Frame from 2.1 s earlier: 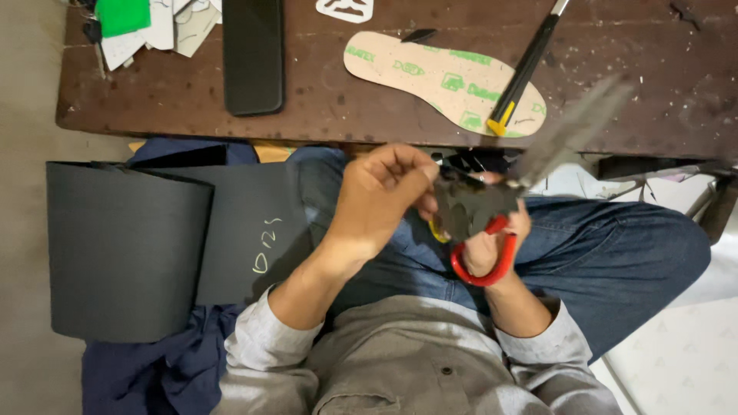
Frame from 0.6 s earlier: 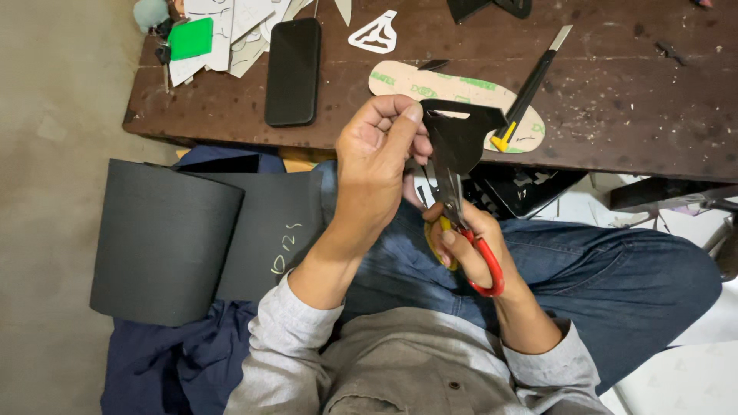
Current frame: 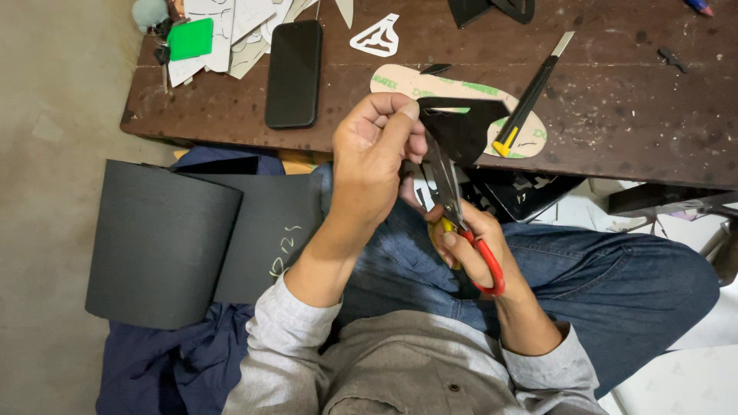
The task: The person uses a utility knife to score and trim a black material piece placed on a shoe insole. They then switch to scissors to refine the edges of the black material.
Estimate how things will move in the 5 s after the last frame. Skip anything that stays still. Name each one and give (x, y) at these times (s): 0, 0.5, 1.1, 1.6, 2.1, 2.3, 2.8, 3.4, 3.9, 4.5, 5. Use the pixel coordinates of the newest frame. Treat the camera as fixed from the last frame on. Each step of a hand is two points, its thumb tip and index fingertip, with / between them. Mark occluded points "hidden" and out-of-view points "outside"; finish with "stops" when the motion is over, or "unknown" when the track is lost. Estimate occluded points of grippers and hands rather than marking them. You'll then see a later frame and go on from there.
large scissors with red and yellow handles: (452, 214) (455, 212) (458, 212) (456, 209) (460, 207) (459, 209) (454, 209) (457, 207) (532, 198) (580, 204) (577, 203)
glossy black material piece: (462, 126) (467, 132) (470, 136) (463, 126) (480, 97) (479, 99) (471, 90) (478, 84) (484, 163) (487, 210) (483, 210)
left hand: (412, 107)/(415, 107) (418, 110)/(421, 113) (424, 118)/(427, 122) (413, 112)/(419, 117) (435, 128)/(435, 130) (432, 123)/(429, 116) (436, 124)/(432, 123) (444, 123)/(438, 122) (449, 187)/(448, 185) (464, 209)/(469, 209) (474, 218)/(471, 223)
right hand: (442, 235)/(427, 223) (445, 232)/(431, 222) (445, 223)/(436, 218) (445, 226)/(431, 215) (451, 224)/(430, 216) (451, 227)/(427, 218) (448, 225)/(426, 219) (440, 219)/(431, 216) (486, 208)/(491, 189) (510, 214)/(544, 188) (506, 213)/(535, 188)

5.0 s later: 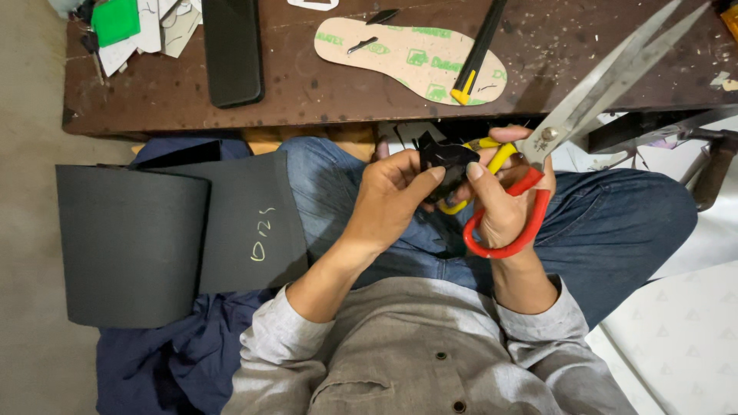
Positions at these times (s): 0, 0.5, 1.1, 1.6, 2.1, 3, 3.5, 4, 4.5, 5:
large scissors with red and yellow handles: (541, 143) (525, 143) (414, 177) (407, 181) (405, 183) (420, 167) (407, 170) (409, 171) (412, 171) (416, 170)
glossy black material piece: (447, 164) (437, 162) (346, 63) (325, 75) (348, 99) (348, 72) (337, 68) (361, 85) (360, 73) (362, 69)
left hand: (440, 174)/(438, 179) (440, 167)/(439, 162) (328, 46)/(338, 21) (328, 57)/(337, 35) (356, 90)/(358, 77) (349, 73)/(343, 41) (338, 70)/(330, 54) (359, 82)/(356, 66) (362, 79)/(354, 61) (367, 83)/(353, 63)
right hand: (469, 164)/(498, 133) (460, 169)/(484, 134) (408, 207)/(394, 184) (399, 210)/(390, 187) (399, 214)/(388, 188) (427, 194)/(399, 181) (412, 191)/(390, 182) (408, 184)/(389, 179) (412, 188)/(391, 185) (420, 187)/(393, 183)

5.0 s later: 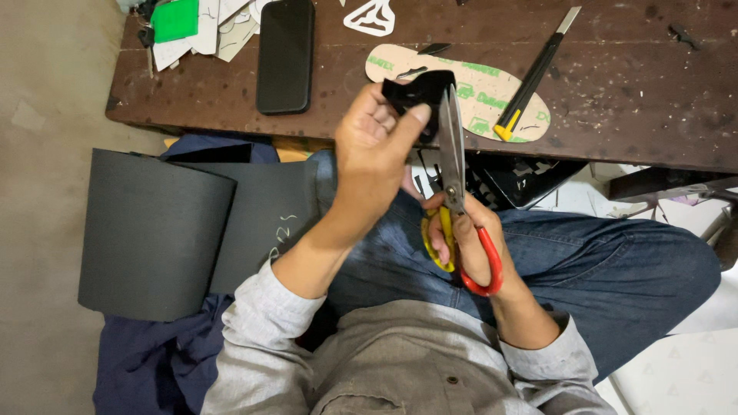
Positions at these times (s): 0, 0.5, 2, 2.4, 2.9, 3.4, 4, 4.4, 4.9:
large scissors with red and yellow handles: (455, 199) (449, 208) (439, 208) (438, 207) (441, 210) (442, 210) (441, 206) stops
glossy black material piece: (421, 98) (409, 111) (427, 117) (431, 115) (439, 116) (445, 115) (444, 116) (450, 109) (438, 90)
left hand: (424, 111)/(413, 92) (402, 89)/(414, 69) (393, 104)/(388, 86) (396, 103)/(391, 88) (403, 104)/(399, 89) (407, 104)/(406, 90) (402, 101)/(393, 82) (404, 98)/(399, 85) (398, 93)/(390, 82)
right hand: (460, 217)/(428, 208) (453, 239)/(430, 215) (425, 221)/(420, 209) (427, 219)/(419, 208) (429, 217)/(421, 210) (432, 217)/(422, 212) (430, 215)/(421, 208) (438, 224)/(416, 205) (440, 222)/(419, 205)

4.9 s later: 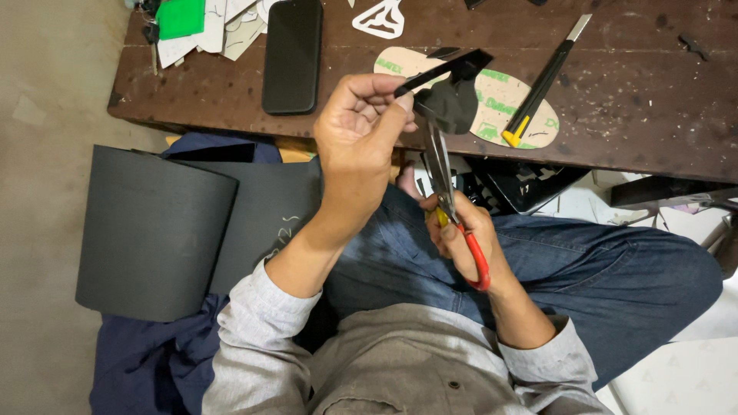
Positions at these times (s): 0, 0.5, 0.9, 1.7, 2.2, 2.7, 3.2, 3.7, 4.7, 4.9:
large scissors with red and yellow handles: (446, 206) (449, 207) (466, 210) (461, 209) (463, 209) (464, 211) (466, 209) (466, 208) (461, 203) (461, 203)
glossy black material piece: (450, 96) (462, 112) (488, 96) (468, 102) (470, 107) (469, 102) (470, 99) (467, 99) (462, 97) (460, 98)
left hand: (409, 97)/(401, 86) (418, 110)/(412, 96) (452, 141)/(442, 136) (447, 102)/(439, 95) (450, 107)/(444, 100) (454, 103)/(447, 101) (455, 107)/(450, 107) (455, 108)/(447, 110) (446, 104)/(441, 109) (444, 101)/(437, 109)
right hand: (447, 227)/(425, 210) (449, 231)/(425, 211) (484, 236)/(430, 217) (501, 229)/(425, 223) (483, 228)/(430, 221) (479, 226)/(431, 218) (479, 229)/(434, 223) (476, 223)/(436, 222) (462, 218)/(434, 216) (458, 218)/(434, 218)

